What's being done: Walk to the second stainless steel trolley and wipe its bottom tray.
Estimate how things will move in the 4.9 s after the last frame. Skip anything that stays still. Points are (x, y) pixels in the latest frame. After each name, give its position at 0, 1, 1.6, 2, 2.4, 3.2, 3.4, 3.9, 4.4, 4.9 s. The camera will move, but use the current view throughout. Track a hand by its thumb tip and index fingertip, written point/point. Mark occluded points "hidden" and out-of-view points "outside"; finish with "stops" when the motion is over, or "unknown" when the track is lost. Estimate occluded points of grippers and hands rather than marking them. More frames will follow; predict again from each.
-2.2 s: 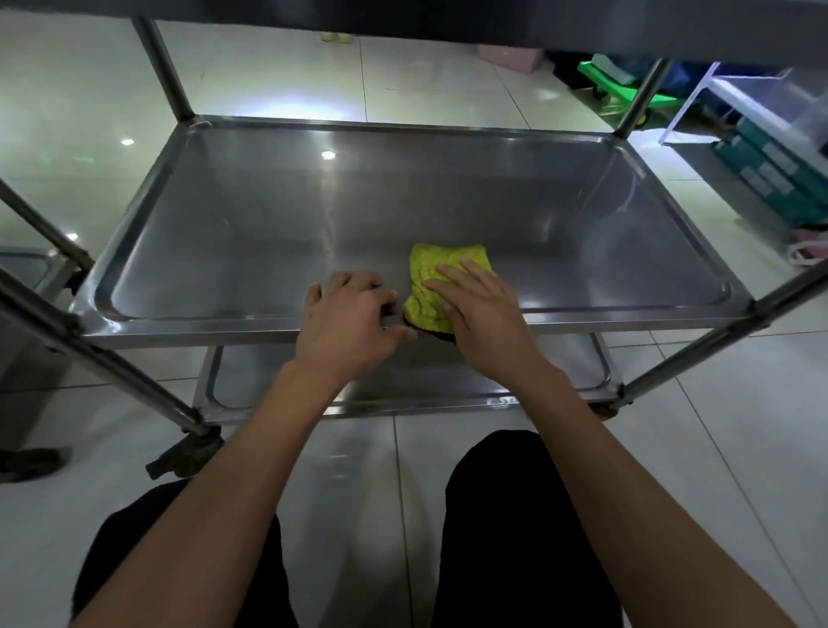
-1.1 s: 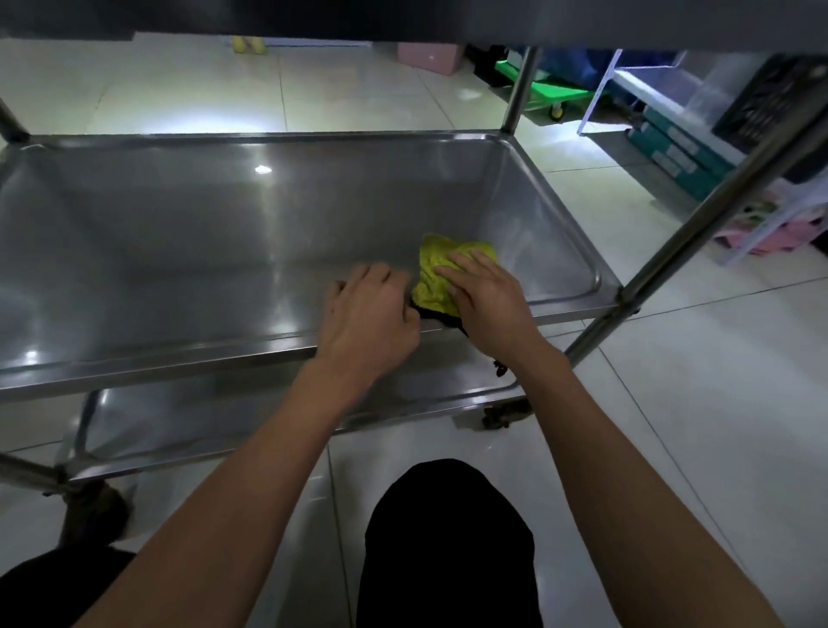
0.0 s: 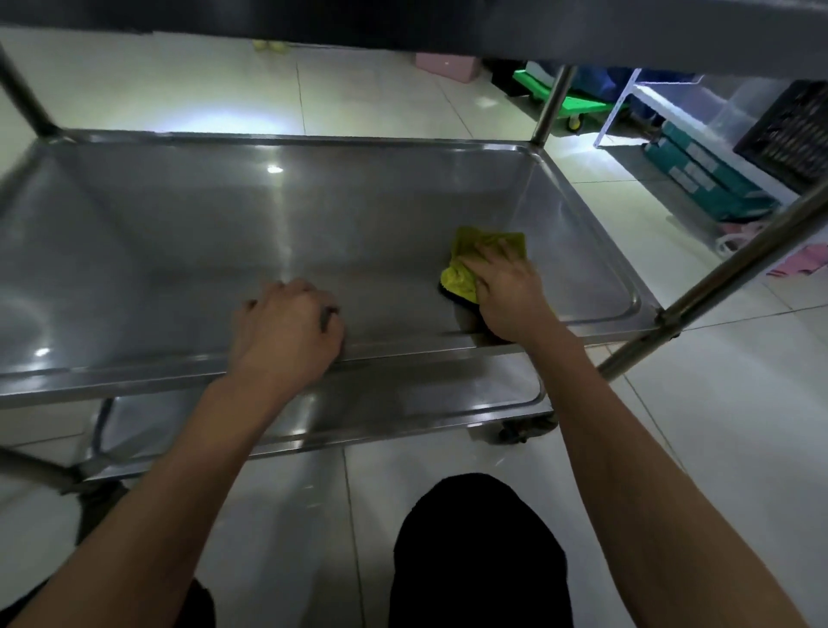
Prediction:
yellow-green cleaning cloth with black backing: (480, 263) (465, 245) (579, 236) (453, 218) (302, 221) (536, 203) (559, 203) (597, 266) (542, 293) (427, 295)
left hand: (331, 317)/(333, 313) (430, 296)/(424, 294) (451, 288)/(445, 293) (336, 281)/(336, 284) (323, 297)/(325, 293) (475, 287)/(461, 288) (485, 295)/(475, 286) (478, 296)/(476, 284) (463, 293)/(469, 280) (332, 370)/(324, 332)
right hand: (481, 281)/(462, 258) (472, 258)/(454, 236) (573, 248)/(562, 225) (449, 233)/(434, 212) (302, 232)/(281, 224) (536, 211)/(524, 198) (556, 211)/(546, 196) (599, 283)/(585, 262) (541, 323)/(527, 290) (424, 325)/(411, 299)

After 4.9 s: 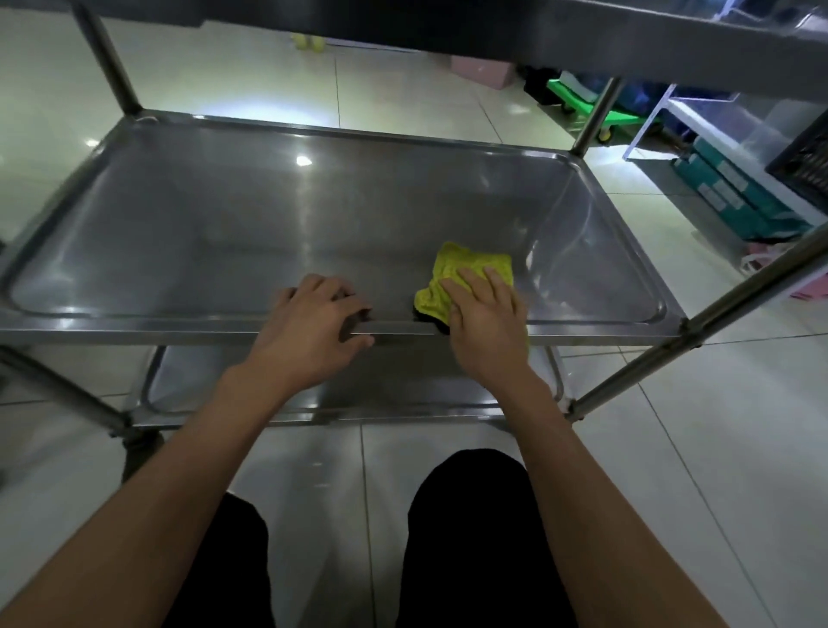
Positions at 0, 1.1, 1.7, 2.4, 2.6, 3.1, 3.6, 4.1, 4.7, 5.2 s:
yellow-green cleaning cloth with black backing: (461, 281) (404, 252) (322, 318) (295, 359) (298, 365) (299, 362) (308, 358) (284, 379) (216, 370) (183, 369)
left hand: (372, 341)/(366, 307) (344, 294)/(340, 273) (264, 339)/(275, 315) (200, 391)/(211, 375) (192, 393)/(201, 371) (179, 392)/(186, 377) (178, 433)/(187, 401) (177, 437)/(178, 406) (156, 454)/(171, 411) (161, 459)/(171, 409)
right hand: (456, 308)/(445, 284) (386, 283)/(391, 256) (339, 349)/(314, 328) (304, 366)/(295, 347) (303, 386)/(298, 364) (303, 388)/(298, 359) (321, 378)/(309, 356) (286, 401)/(283, 387) (217, 389)/(203, 375) (194, 386)/(173, 380)

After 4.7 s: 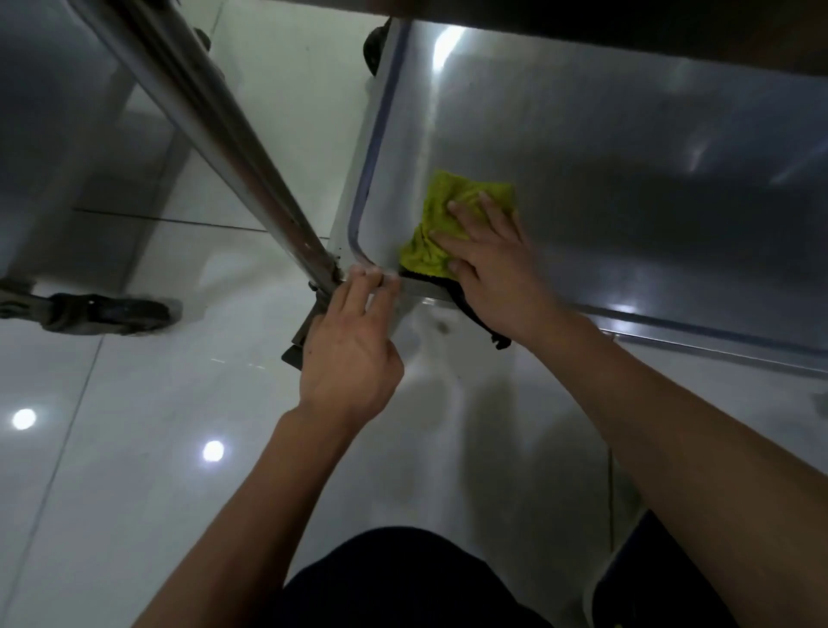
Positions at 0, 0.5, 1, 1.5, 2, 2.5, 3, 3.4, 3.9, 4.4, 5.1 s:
yellow-green cleaning cloth with black backing: (454, 227) (403, 215) (562, 247) (732, 263) (665, 235) (449, 172) (525, 174) (705, 201) (717, 247) (707, 276) (717, 287)
left hand: (375, 344)/(391, 282) (380, 353)/(392, 277) (491, 294)/(484, 283) (510, 294)/(489, 287) (459, 283)/(457, 263) (457, 291)/(460, 259) (468, 284)/(465, 262) (595, 335)/(582, 268) (582, 329)/(585, 265) (576, 328)/(583, 260) (602, 304)/(579, 286)
right hand: (453, 258)/(431, 231) (418, 246)/(388, 230) (565, 283)/(542, 250) (729, 300)/(713, 263) (666, 276)/(639, 238) (450, 201)/(417, 177) (528, 203)/(501, 178) (706, 232)/(689, 199) (721, 287)/(696, 249) (708, 318)/(681, 270) (707, 324)/(694, 282)

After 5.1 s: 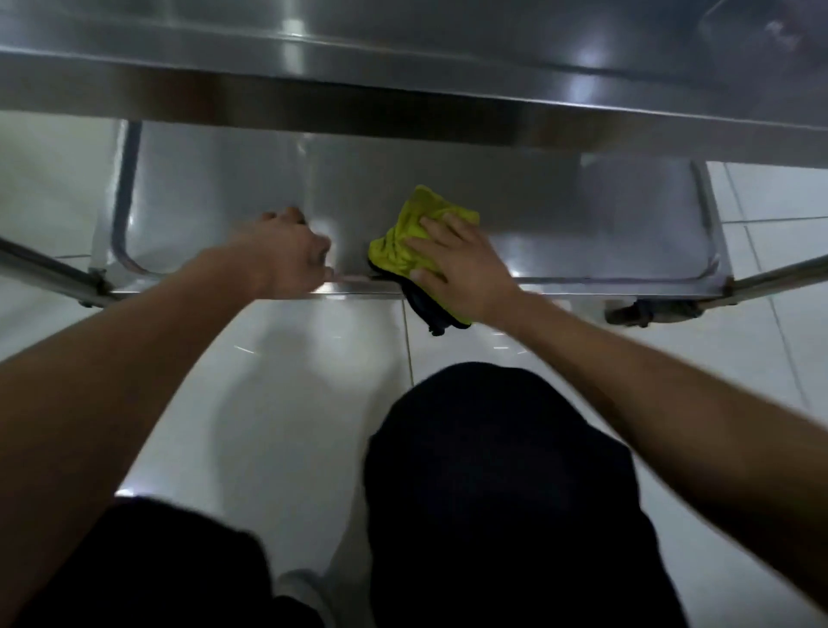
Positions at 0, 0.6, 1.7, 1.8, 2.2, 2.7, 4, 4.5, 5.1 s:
yellow-green cleaning cloth with black backing: (422, 243) (530, 236) (597, 209) (549, 199) (481, 189) (614, 195) (461, 141) (587, 159) (694, 221)
left hand: (330, 274)/(321, 262) (475, 289)/(471, 260) (473, 250)/(474, 241) (458, 257)/(457, 248) (445, 266)/(446, 243) (563, 257)/(551, 244) (480, 256)/(472, 232) (573, 264)/(562, 239) (582, 290)/(592, 257)
right hand: (417, 274)/(411, 242) (530, 261)/(523, 236) (578, 243)/(583, 204) (532, 241)/(533, 200) (481, 225)/(469, 196) (609, 222)/(606, 192) (459, 178)/(438, 151) (582, 189)/(573, 160) (684, 246)/(681, 218)

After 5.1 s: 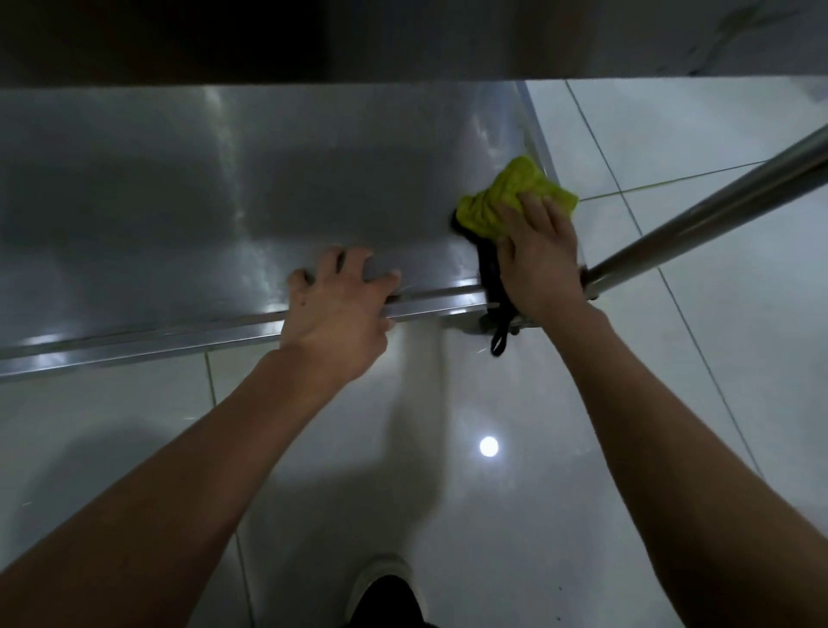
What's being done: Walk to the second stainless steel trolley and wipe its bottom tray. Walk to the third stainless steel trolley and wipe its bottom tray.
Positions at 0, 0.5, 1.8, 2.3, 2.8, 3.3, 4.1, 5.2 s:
yellow-green cleaning cloth with black backing: (514, 205) (488, 278) outside hidden hidden hidden hidden hidden
left hand: (386, 315)/(394, 270) (384, 318)/(395, 275) outside unknown
right hand: (508, 237)/(502, 203) (496, 304)/(489, 277) outside unknown

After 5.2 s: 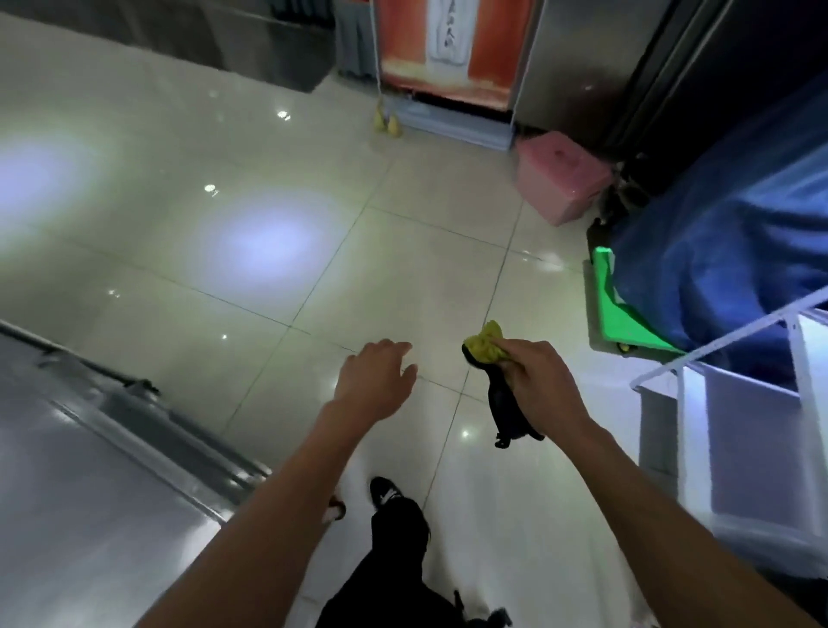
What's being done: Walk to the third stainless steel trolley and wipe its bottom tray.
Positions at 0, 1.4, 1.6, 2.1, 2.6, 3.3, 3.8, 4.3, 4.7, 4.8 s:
yellow-green cleaning cloth with black backing: (488, 352) (138, 227) (112, 253) (145, 306) (227, 341) (287, 433) (274, 494) (272, 505) (298, 522) (303, 528)
left hand: (414, 364)/(407, 343) (123, 280)/(114, 289) (118, 304)/(110, 316) (189, 322)/(190, 333) (278, 351)/(278, 368) (332, 422)/(327, 442) (310, 479)/(303, 498) (320, 487)/(313, 501) stops
right hand: (497, 350)/(481, 351) (142, 215)/(150, 229) (124, 238)/(119, 253) (147, 289)/(142, 308) (221, 330)/(224, 342) (281, 427)/(289, 435) (268, 483)/(271, 495) (278, 491)/(278, 509) (306, 503)/(310, 524) (309, 510)/(315, 531)

